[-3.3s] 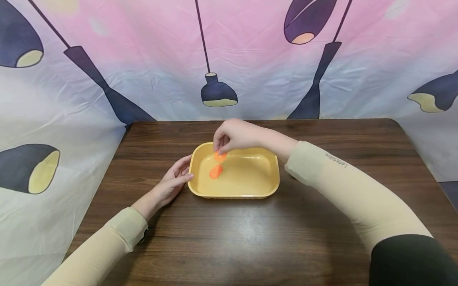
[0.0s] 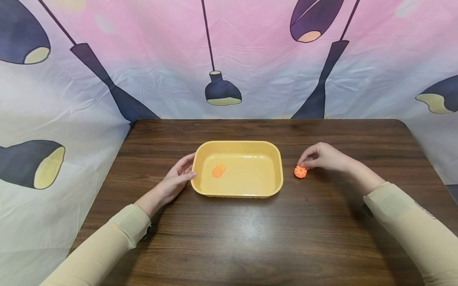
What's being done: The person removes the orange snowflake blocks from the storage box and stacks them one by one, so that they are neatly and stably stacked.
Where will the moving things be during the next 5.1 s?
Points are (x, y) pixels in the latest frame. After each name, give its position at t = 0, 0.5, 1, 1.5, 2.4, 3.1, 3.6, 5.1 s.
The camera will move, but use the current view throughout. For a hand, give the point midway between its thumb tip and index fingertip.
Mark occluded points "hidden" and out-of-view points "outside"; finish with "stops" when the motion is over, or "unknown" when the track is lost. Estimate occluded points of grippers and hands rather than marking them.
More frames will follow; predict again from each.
right hand: (295, 166) (295, 167) (289, 157) (263, 153) (219, 163) (211, 169) (210, 172) (212, 166)

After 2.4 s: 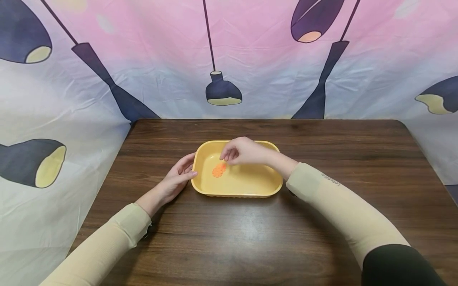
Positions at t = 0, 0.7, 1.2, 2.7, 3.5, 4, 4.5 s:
orange snowflake block: (218, 172) (218, 172) (217, 172) (218, 168) (247, 154) (273, 152) (291, 162)
right hand: (220, 162) (211, 169) (211, 172) (212, 166) (242, 150) (269, 148) (287, 157)

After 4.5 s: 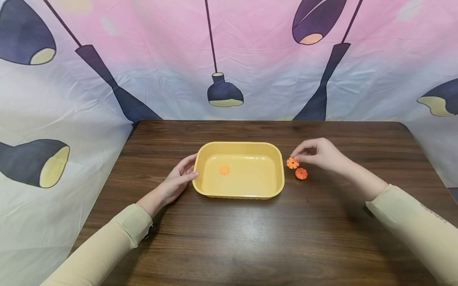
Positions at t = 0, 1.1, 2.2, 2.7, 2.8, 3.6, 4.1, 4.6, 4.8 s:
orange snowflake block: (293, 163) (302, 172) stops
right hand: (288, 159) (298, 168) (286, 159) (264, 159) (259, 160) (228, 165) (220, 168) stops

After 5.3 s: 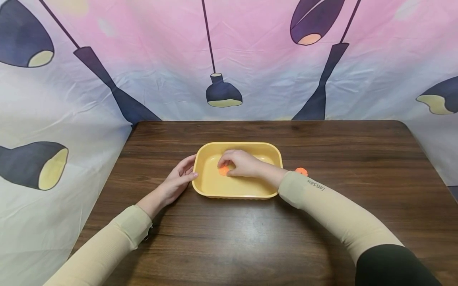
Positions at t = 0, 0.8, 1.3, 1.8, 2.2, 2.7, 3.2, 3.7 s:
orange snowflake block: (224, 170) (227, 171) (232, 169) (254, 161) (276, 157) (294, 165) (300, 170) (301, 172)
right hand: (218, 171) (220, 174) (227, 168) (249, 159) (272, 153) (290, 161) (295, 166) (297, 167)

